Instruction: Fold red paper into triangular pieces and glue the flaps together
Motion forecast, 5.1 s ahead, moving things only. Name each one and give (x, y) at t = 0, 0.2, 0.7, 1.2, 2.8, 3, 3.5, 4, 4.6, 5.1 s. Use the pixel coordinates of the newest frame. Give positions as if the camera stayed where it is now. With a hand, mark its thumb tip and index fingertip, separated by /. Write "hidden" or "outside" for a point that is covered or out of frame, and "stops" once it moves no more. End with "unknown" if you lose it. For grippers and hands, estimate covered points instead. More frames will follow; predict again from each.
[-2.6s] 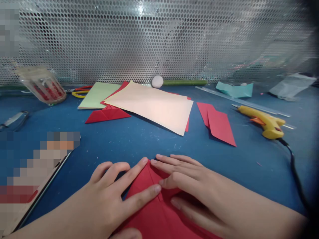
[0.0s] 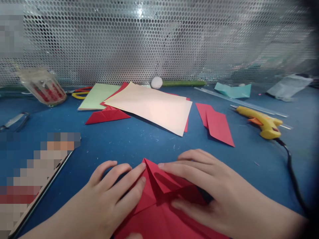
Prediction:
red folded paper sheet: (160, 204) (162, 206) (162, 208) (161, 208) (165, 209) (165, 210) (165, 211) (164, 212) (165, 214) (166, 214)
left hand: (137, 220)/(144, 184) (141, 216)/(143, 193) unknown
right hand: (175, 181)/(159, 169) (180, 179)/(156, 169) (177, 182)/(158, 185) (182, 184)/(153, 177) (175, 193)/(156, 187) (180, 194)/(159, 187) (180, 193)/(157, 187) (177, 200)/(160, 189) (182, 200)/(159, 190) (188, 202)/(162, 193)

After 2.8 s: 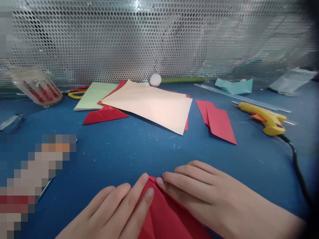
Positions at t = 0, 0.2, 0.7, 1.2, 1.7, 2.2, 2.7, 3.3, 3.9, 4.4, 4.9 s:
red folded paper sheet: (164, 214) (164, 215) (165, 216) (164, 216) (165, 218) (166, 218) (165, 217) (159, 219) (155, 218) (153, 219) (182, 197)
left hand: (130, 215)/(148, 195) (131, 216)/(148, 194) (132, 216)/(149, 193) (138, 212)/(153, 181) (139, 207)/(157, 187) (138, 211)/(157, 189) (140, 209)/(156, 190) (137, 207)/(149, 193) (137, 213)/(150, 191) (123, 208)/(149, 185) (144, 221)/(157, 209)
right hand: (175, 197)/(155, 189) (181, 198)/(158, 189) (180, 197)/(157, 189) (178, 204)/(159, 191) (182, 203)/(158, 192) (189, 207)/(161, 196) (205, 186)/(201, 210) (168, 209)/(163, 218) (171, 219)/(157, 217) (175, 222)/(159, 216) (185, 191)/(183, 195)

